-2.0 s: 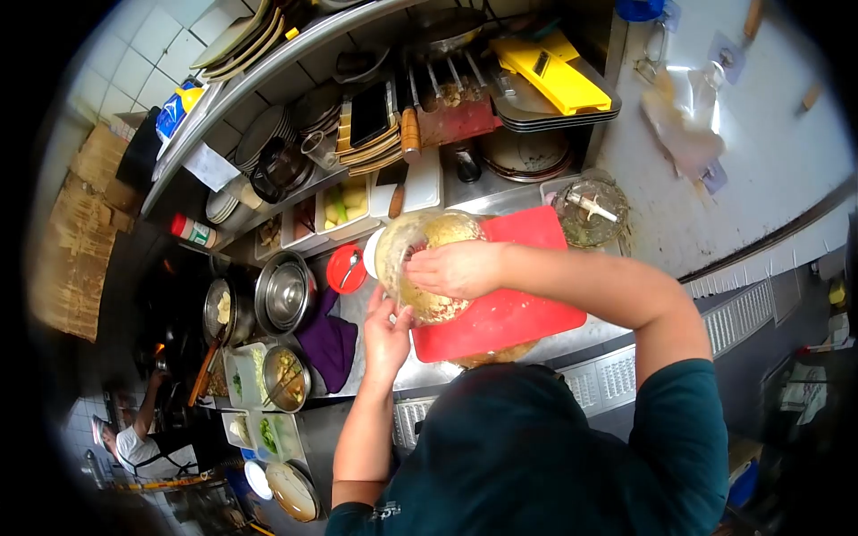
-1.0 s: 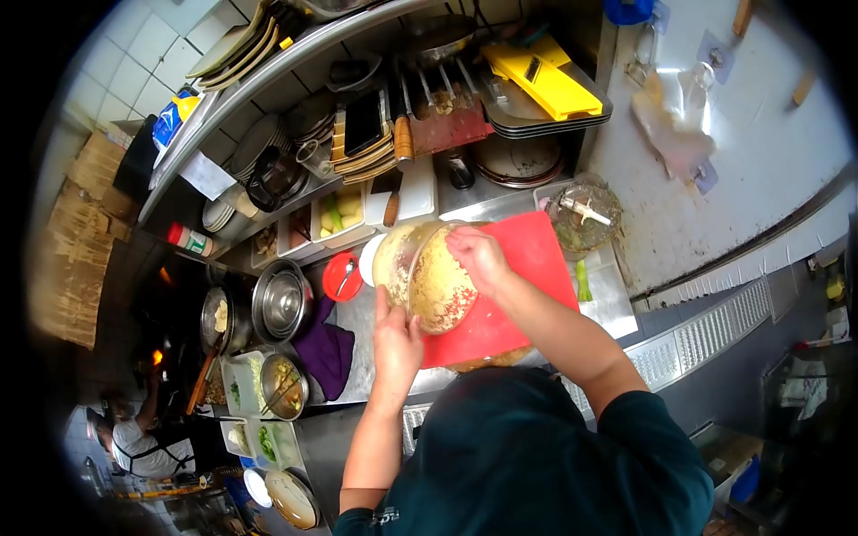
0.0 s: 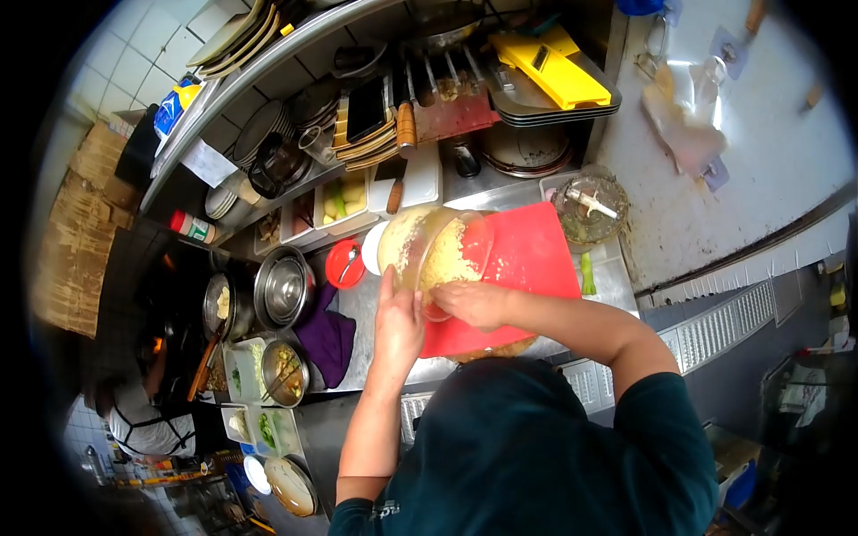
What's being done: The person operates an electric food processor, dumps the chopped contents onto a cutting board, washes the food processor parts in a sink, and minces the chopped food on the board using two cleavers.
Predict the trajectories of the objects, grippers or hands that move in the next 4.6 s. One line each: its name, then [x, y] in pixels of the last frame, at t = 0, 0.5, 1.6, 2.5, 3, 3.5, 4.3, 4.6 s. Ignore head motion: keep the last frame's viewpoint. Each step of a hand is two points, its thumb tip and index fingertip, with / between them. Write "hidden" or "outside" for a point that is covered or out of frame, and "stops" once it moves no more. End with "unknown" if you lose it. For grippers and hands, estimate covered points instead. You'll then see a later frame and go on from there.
clear plastic food processor bowl: [432, 257] [423, 263] [426, 257] [444, 258] [438, 258] [447, 255] [441, 254] [450, 240]
pale yellow chopped food: [444, 261] [428, 271] [417, 276] [476, 261] stops
left hand: [417, 294]/[412, 297] [421, 307]/[413, 304] [426, 310]/[425, 291] [436, 307]/[434, 302] [437, 310]/[434, 306] [434, 303]/[427, 308] [416, 304]/[390, 261] [423, 296]/[408, 247]
right hand: [466, 313]/[433, 301] [455, 244]/[447, 214] [417, 281]/[399, 266] [446, 239]/[434, 219] [467, 254]/[451, 236] [452, 256]/[437, 248] [431, 261]/[419, 252] [425, 257]/[417, 241]

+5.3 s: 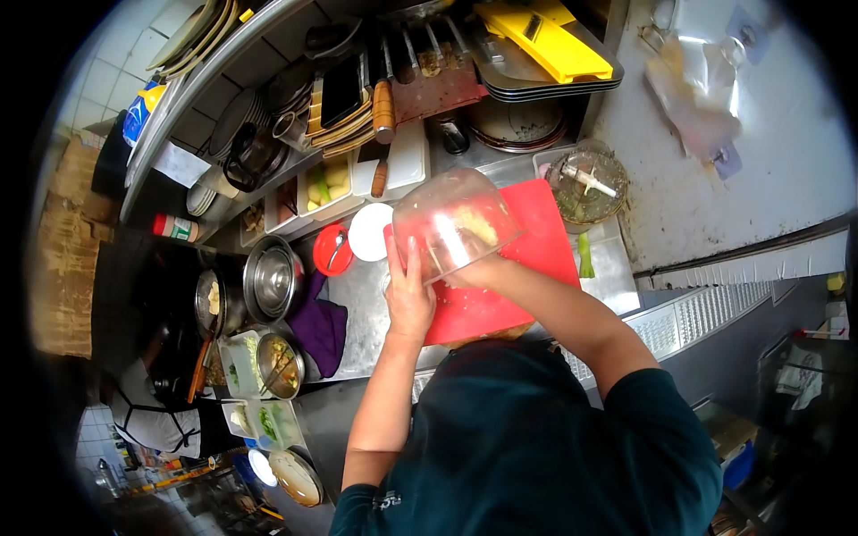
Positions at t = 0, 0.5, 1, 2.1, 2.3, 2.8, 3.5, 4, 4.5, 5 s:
clear plastic food processor bowl: [452, 224] [429, 216] [448, 224] [439, 227] [439, 229] [394, 223] [409, 229] [406, 223] [419, 219] [437, 226]
left hand: [416, 277]/[410, 234] [395, 273]/[387, 231] [407, 275]/[409, 234] [398, 280]/[397, 242] [398, 280]/[396, 242] [369, 283]/[331, 245] [384, 288]/[343, 248] [376, 286]/[336, 243] [381, 284]/[352, 243] [397, 287]/[377, 245]
right hand: [439, 265]/[433, 250] [437, 254]/[432, 237] [454, 253]/[450, 240] [445, 249]/[439, 225] [443, 248]/[441, 226] [430, 260]/[424, 236] [420, 234]/[415, 224] [419, 240]/[415, 231] [420, 235]/[413, 221] [424, 272]/[410, 249]

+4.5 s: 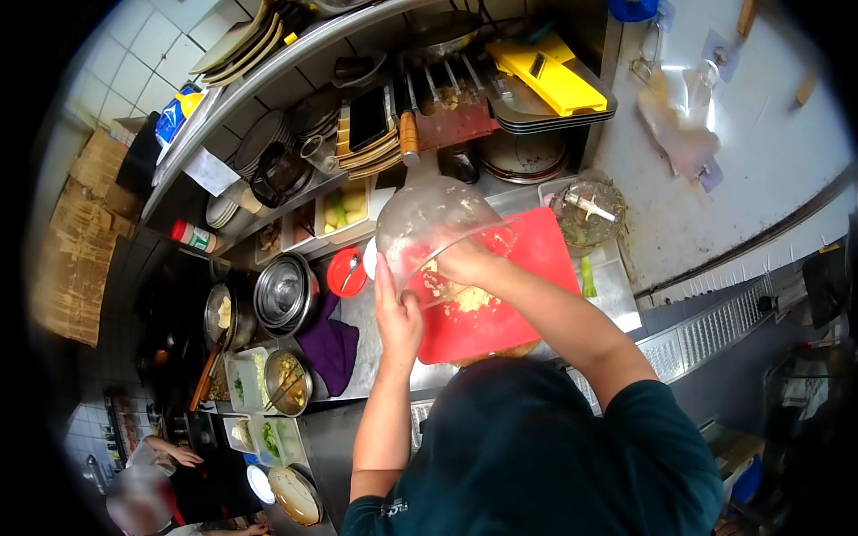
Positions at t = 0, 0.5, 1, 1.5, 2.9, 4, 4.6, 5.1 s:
clear plastic food processor bowl: [437, 236] [453, 243] [456, 243] [445, 236] [410, 239] [527, 251] [639, 356] [655, 437]
left hand: [400, 295]/[376, 254] [414, 299]/[399, 257] [418, 301]/[409, 258] [410, 295]/[396, 253] [380, 294]/[361, 257] [488, 297]/[468, 260] [604, 266]/[604, 246] [613, 233]/[609, 215]
right hand: [436, 254]/[429, 242] [439, 287]/[426, 266] [441, 280]/[433, 246] [463, 312]/[446, 280] [458, 288]/[463, 265] [580, 277]/[585, 288] [658, 400]/[650, 400] [648, 481]/[642, 476]

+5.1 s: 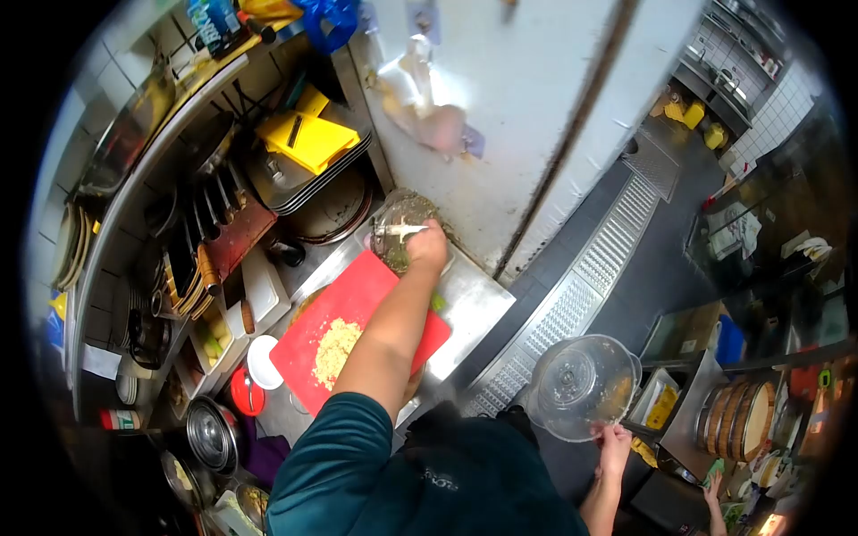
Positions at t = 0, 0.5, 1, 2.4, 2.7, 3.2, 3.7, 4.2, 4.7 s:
clear plastic food processor bowl: [583, 387] [664, 377] [715, 354] [764, 194] [766, 156] [749, 116] [745, 99] [730, 69] [719, 54]
round transparent food processor lid: [406, 230] [407, 220] [474, 311] [700, 154] [691, 134] [689, 102] [698, 82] [684, 66] [690, 49]
food processor blade with white shaft: [399, 229] [399, 220] [453, 322] [697, 147] [687, 129] [686, 98] [695, 80] [682, 63] [688, 47]
left hand: [435, 239]/[424, 224] [430, 228]/[426, 221] [488, 349]/[491, 321] [699, 168]/[702, 163] [695, 146]/[694, 142] [692, 110]/[692, 108] [701, 90]/[700, 87] [688, 71]/[687, 69] [692, 54]/[693, 52]
right hand: [605, 426]/[596, 425] [658, 409]/[652, 414] [668, 392]/[665, 396] [742, 253]/[740, 255] [753, 207]/[751, 208] [746, 160]/[745, 161] [746, 136]/[746, 137] [735, 97]/[735, 97] [725, 74]/[724, 75]

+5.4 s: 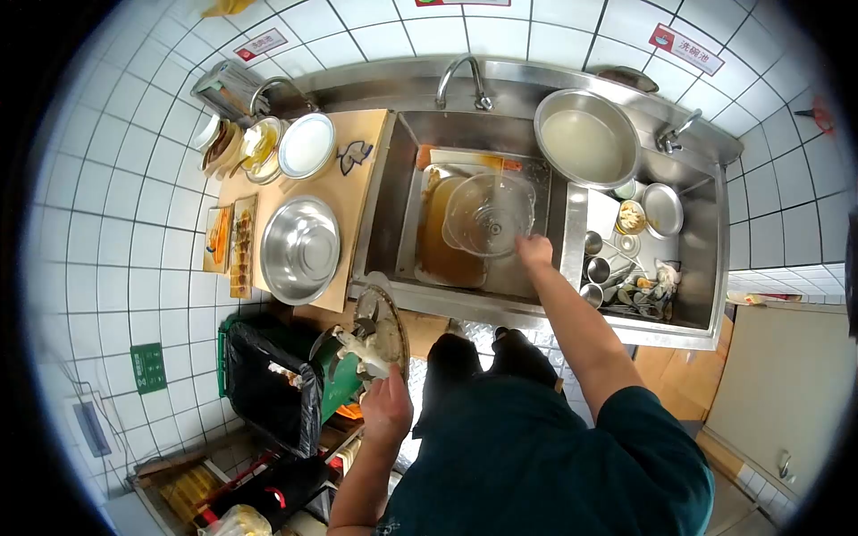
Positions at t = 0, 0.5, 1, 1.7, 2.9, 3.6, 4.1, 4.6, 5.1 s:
clear plastic food processor bowl: [489, 214] [468, 205] [439, 192] stops
round transparent food processor lid: [379, 335] [399, 254] [422, 180] [443, 190] stops
food processor blade with white shaft: [361, 350] [380, 278] [425, 197] [445, 208] [439, 151] [444, 149] [434, 162] [453, 186] [446, 169]
left hand: [395, 382]/[392, 364] [408, 312]/[408, 286] [431, 220]/[434, 203] [449, 225]/[452, 214] [429, 142]/[428, 140] [424, 140]/[424, 136] [415, 160]/[417, 164] [446, 187]/[452, 183] [450, 172]/[452, 174]
right hand: [517, 238]/[523, 243] [499, 232]/[506, 236] [492, 192]/[504, 188] [486, 112]/[486, 99] [425, 110]/[424, 109] [501, 112]/[504, 105] [544, 151]/[545, 146] [562, 184]/[562, 175] [559, 209]/[560, 202]

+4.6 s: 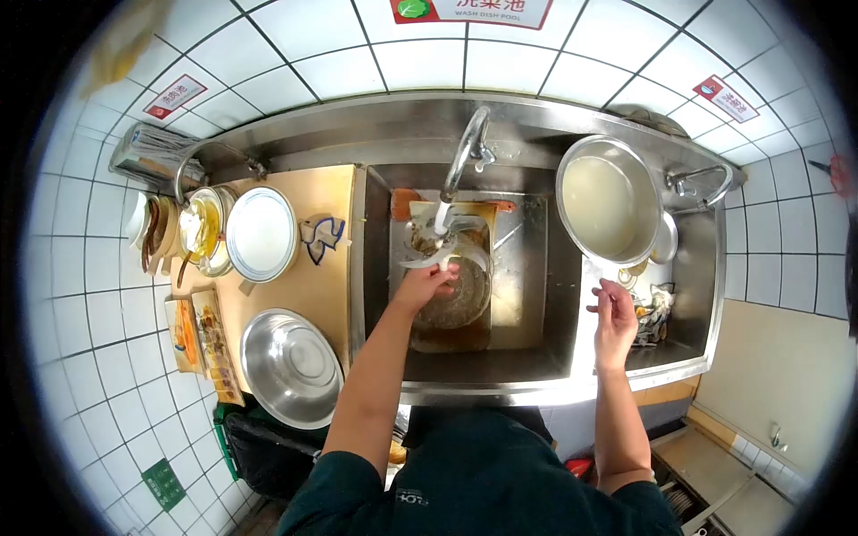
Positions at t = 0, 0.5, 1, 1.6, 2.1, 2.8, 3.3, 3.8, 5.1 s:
round transparent food processor lid: [450, 288] [450, 288] [450, 288] [450, 288] [450, 288] [450, 288] [448, 291] [458, 255] [453, 233]
food processor blade with white shaft: [445, 251] [431, 222] [435, 225] [449, 229] [342, 183] [314, 172] stops
left hand: [448, 271]/[453, 262] [445, 242]/[445, 239] [449, 261]/[447, 251] [437, 228]/[426, 225] [319, 176]/[316, 177] [298, 156]/[285, 141] [417, 309]/[405, 301] [421, 261]/[411, 251] [421, 257]/[416, 249]
right hand: [602, 295]/[602, 283] [594, 317]/[594, 307] [586, 310]/[584, 299] [565, 287]/[561, 275] [486, 221]/[473, 223] [429, 209]/[427, 196] [481, 276]/[493, 265] [501, 252]/[507, 243] [485, 244]/[486, 231]

